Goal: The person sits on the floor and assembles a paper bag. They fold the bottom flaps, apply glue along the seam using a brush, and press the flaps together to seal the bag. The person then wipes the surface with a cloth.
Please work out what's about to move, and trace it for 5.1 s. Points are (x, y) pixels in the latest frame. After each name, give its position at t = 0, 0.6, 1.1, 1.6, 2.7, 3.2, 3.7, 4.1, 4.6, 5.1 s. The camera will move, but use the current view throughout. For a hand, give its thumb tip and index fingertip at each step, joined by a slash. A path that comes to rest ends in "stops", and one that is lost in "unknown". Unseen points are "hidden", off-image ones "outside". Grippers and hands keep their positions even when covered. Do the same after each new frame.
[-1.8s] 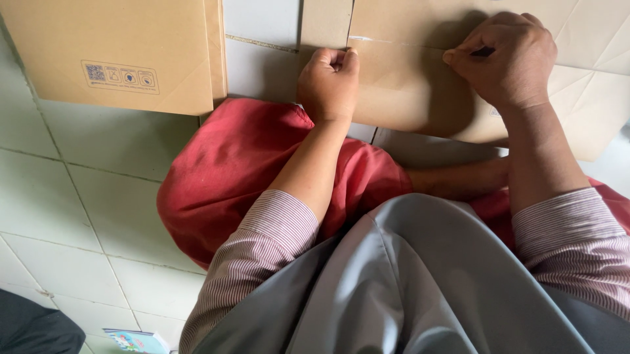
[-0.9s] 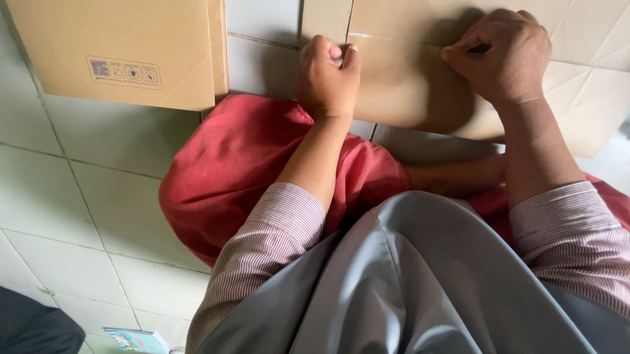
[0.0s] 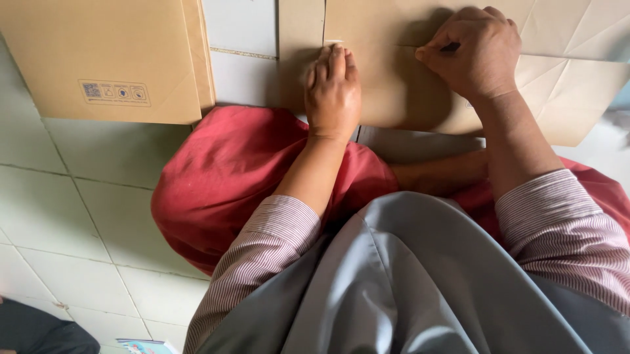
brown paper bag with blue logo: (458, 59) (453, 59) (450, 60) (455, 60) (458, 61) (453, 61) (449, 52) (443, 53) stops
left hand: (344, 63)/(347, 52) (351, 74)/(355, 52) (381, 86)/(381, 48) (389, 93)/(387, 53) (384, 93)/(385, 51) (384, 94)/(388, 49) (387, 98)/(390, 52) (388, 105)/(388, 51) (388, 103)/(388, 52) (387, 99)/(388, 52)
right hand: (421, 51)/(434, 48) (421, 50)/(434, 46) (420, 51)/(432, 46) (459, 62)/(478, 49) (476, 58)/(490, 52) (484, 64)/(509, 52) (487, 68)/(513, 58) (484, 69)/(509, 64) (483, 70)/(515, 59) (486, 71)/(515, 62)

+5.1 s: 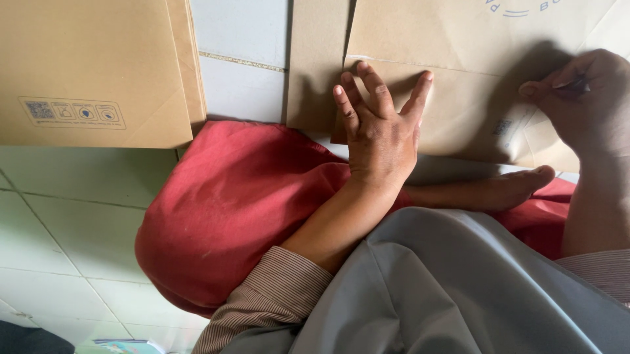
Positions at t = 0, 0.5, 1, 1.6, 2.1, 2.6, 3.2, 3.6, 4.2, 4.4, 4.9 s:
brown paper bag with blue logo: (484, 71) (485, 69) (487, 73) (492, 71) (489, 68) (486, 66) (484, 65) (486, 66) (484, 65) (485, 66) (503, 67)
left hand: (416, 116)/(432, 71) (415, 118)/(432, 70) (414, 118)/(434, 70) (412, 123)/(441, 69) (408, 123)/(440, 69) (405, 123)/(436, 67) (404, 121)/(436, 66) (406, 120)/(435, 65) stops
right hand: (522, 89)/(559, 84) (520, 88)/(558, 85) (518, 88)/(554, 85) (528, 95)/(562, 84) (591, 108)/(600, 109) (592, 106)/(600, 111) (588, 103)/(601, 110) (589, 100)/(601, 109) (587, 103)/(609, 107) (586, 104)/(612, 107) (553, 95)/(549, 85)

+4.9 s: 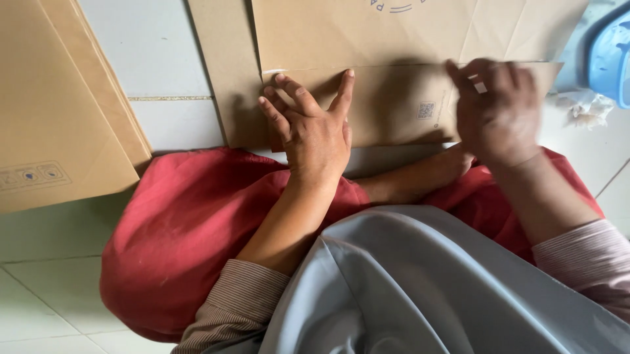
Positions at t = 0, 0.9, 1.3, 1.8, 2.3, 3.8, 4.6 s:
brown paper bag with blue logo: (406, 57) (412, 58) (415, 58) (413, 59) (413, 55) (409, 29) (389, 32)
left hand: (344, 122)/(350, 69) (350, 117)/(351, 68) (350, 115)/(353, 67) (346, 115)/(353, 70) (344, 111)/(354, 68) (344, 116)/(350, 71) (482, 64)/(511, 36)
right hand: (454, 72)/(449, 64) (411, 106)/(397, 66) (411, 106)/(399, 65) (423, 81)/(428, 61) (440, 74)/(461, 42) (546, 71)/(565, 77) (538, 65)/(538, 81)

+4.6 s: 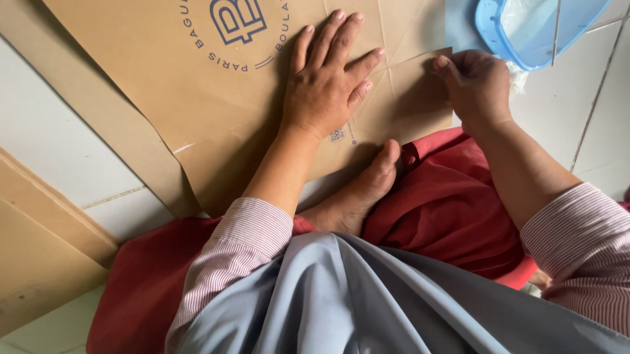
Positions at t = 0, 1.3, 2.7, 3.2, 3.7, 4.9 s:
brown paper bag with blue logo: (281, 79) (278, 74) (279, 69) (277, 71) (281, 69) (315, 90)
small crumpled white cloth: (516, 78) (516, 78) hidden (478, 73) (394, 58) (382, 63)
left hand: (369, 82)/(382, 51) (381, 75)/(401, 59) (378, 76)/(395, 60) (378, 75)/(394, 59) (369, 67)/(382, 26) (324, 168)/(291, 140)
right hand: (436, 58)/(443, 73) (436, 50)/(449, 63) (443, 83)/(449, 29) (463, 84)/(465, 56) (400, 56)/(399, 54) (363, 82)/(358, 82)

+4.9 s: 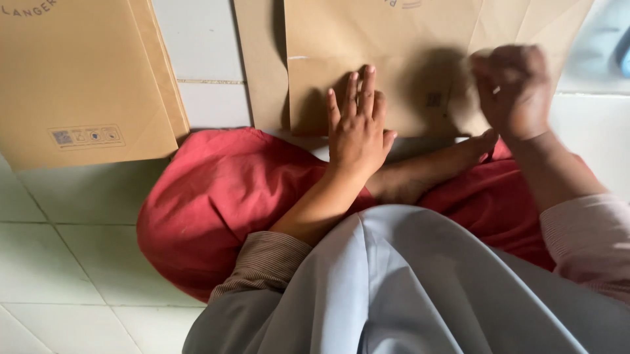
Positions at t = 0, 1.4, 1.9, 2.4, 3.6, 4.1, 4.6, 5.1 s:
brown paper bag with blue logo: (423, 54) (406, 45) (401, 45) (406, 46) (392, 49) (426, 49) (417, 46) (422, 50)
small crumpled white cloth: (479, 61) (341, 54) (283, 53) (306, 33) (402, 67) (395, 64) (390, 64) (391, 68)
left hand: (394, 134)/(380, 94) (389, 97)/(373, 68) (396, 96)/(366, 76) (386, 93)/(386, 80) (328, 67)/(284, 34) (303, 66)/(297, 45) (308, 63)/(293, 44) (309, 62)/(295, 49)
right hand: (472, 62)/(468, 60) (340, 54)/(336, 57) (280, 62)/(280, 56) (314, 33)/(308, 44) (413, 80)/(401, 56) (411, 78)/(396, 53) (408, 79)/(391, 54) (407, 76)/(388, 54)

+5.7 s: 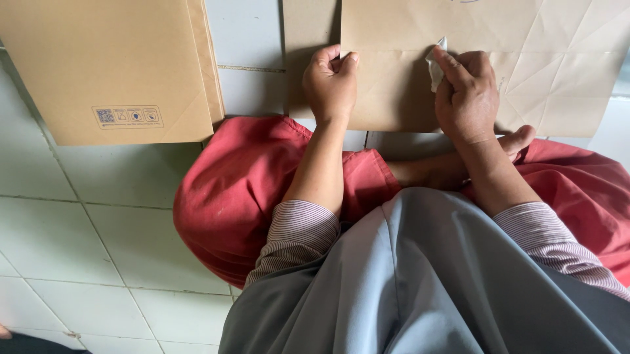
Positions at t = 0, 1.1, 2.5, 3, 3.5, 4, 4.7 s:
brown paper bag with blue logo: (472, 51) (478, 51) (480, 53) (484, 55) (481, 62) (485, 66) (471, 55)
small crumpled white cloth: (436, 65) (408, 67) (391, 72) (379, 62) (461, 59) (426, 61) (577, 62)
right hand: (450, 71)/(437, 51) (420, 78)/(410, 58) (401, 75)/(389, 68) (389, 66)/(375, 59) (470, 68)/(457, 58) (429, 64)/(424, 67) (578, 56)/(568, 63)

